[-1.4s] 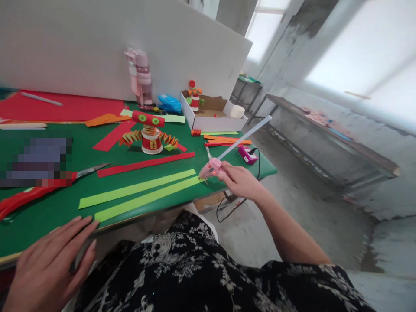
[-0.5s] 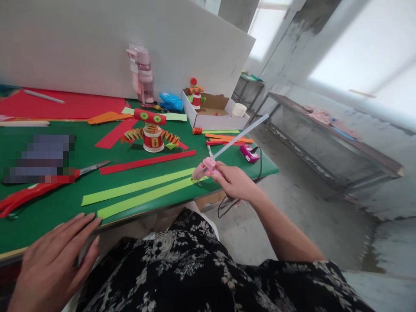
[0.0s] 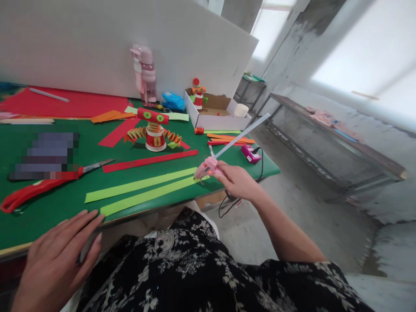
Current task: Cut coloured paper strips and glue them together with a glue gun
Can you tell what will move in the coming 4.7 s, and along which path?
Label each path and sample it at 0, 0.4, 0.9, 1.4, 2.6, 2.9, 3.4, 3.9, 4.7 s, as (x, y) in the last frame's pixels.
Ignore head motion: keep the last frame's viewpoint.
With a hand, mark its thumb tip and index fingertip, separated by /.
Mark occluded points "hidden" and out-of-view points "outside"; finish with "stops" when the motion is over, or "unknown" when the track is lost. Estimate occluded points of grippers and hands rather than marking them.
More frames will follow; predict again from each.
pink hot glue gun: (208, 166) (211, 165) (191, 169) (182, 170) (158, 178) (165, 171) (149, 181) (150, 179) (166, 174)
lime green paper strip: (155, 192) (155, 192) (155, 192) (153, 192) (136, 198) (146, 195) (154, 194) (157, 192) (157, 192)
right hand: (214, 173)/(212, 175) (216, 173)/(213, 173) (198, 176)/(194, 177) (190, 177)/(188, 179) (166, 184)/(162, 185) (171, 181)/(168, 181) (158, 188)/(153, 187) (158, 187)/(156, 186) (174, 181)/(172, 183)

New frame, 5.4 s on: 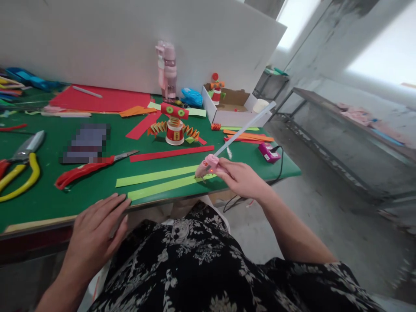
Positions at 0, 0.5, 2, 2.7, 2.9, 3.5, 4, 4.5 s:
pink hot glue gun: (209, 164) (232, 161) (217, 163) (228, 166) (237, 167) (260, 160) (260, 158) (255, 160)
left hand: (125, 215)/(132, 197) (127, 213)/(135, 197) (125, 215)/(133, 196) (125, 214)/(134, 197) (125, 214)/(134, 198) (124, 217)/(129, 196) (112, 173)/(113, 175) (122, 177)/(118, 181)
right hand: (216, 171)/(212, 172) (236, 165)/(233, 169) (220, 169)/(215, 167) (228, 169)/(232, 175) (238, 170)/(239, 176) (257, 164)/(259, 172) (230, 157)/(229, 160) (208, 166)/(208, 164)

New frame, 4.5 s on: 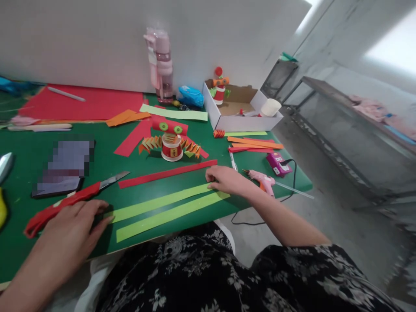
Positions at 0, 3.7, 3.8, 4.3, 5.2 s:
lime green paper strip: (160, 202) (184, 208) (181, 209) (175, 209) (178, 211)
left hand: (109, 215)/(107, 213) (123, 227)/(118, 224) (118, 225)/(115, 223) (110, 245)/(121, 231) (132, 254)/(137, 228)
right hand: (210, 186)/(210, 184) (226, 190)/(231, 197) (223, 188)/(231, 196) (222, 188)/(231, 196) (202, 221)/(188, 215)

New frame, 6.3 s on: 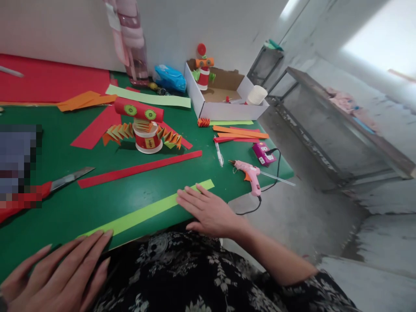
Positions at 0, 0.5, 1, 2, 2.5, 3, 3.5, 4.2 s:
lime green paper strip: (151, 211) (161, 209) (173, 205) (153, 215) (158, 219) (176, 215) (168, 222) (140, 273)
left hand: (104, 258)/(108, 233) (98, 258)/(102, 233) (117, 249)/(117, 223) (95, 270)/(83, 239) (81, 280)/(92, 257) (33, 270)/(39, 246) unknown
right hand: (183, 230)/(176, 199) (204, 207)/(205, 173) (139, 268)/(136, 217) (173, 238)/(175, 199) (213, 248)/(199, 225) (157, 233)/(153, 242) (146, 245)/(146, 248) (186, 225)/(176, 221)

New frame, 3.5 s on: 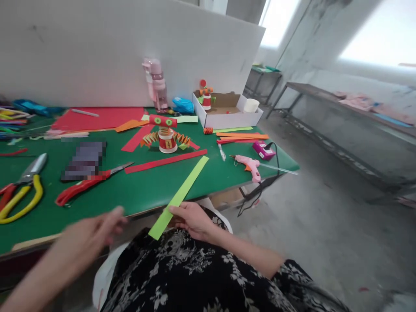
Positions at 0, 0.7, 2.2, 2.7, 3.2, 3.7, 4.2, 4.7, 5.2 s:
lime green paper strip: (181, 194) (162, 219) (179, 187) (176, 190) stops
scissors with red and yellow handles: (25, 184) (25, 184) hidden hidden (138, 260) stops
right hand: (166, 206)/(166, 213) (193, 185)/(186, 190) (158, 204)/(156, 219) (146, 225)/(153, 226) (144, 227)/(152, 226) (146, 226)/(151, 226) (145, 225)/(150, 226) (146, 225)/(151, 226) (149, 221)/(154, 221)

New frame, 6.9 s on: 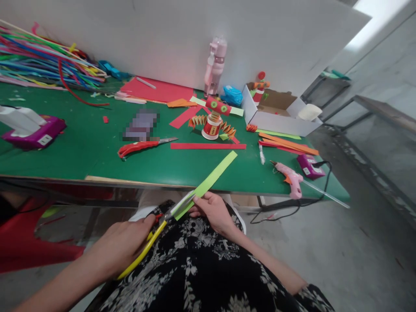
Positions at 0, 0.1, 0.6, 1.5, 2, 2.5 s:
left hand: (150, 235)/(153, 229) (152, 233)/(155, 228) (149, 238)/(157, 225) (152, 237)/(158, 227) (149, 238)/(156, 225) (154, 233)/(160, 224)

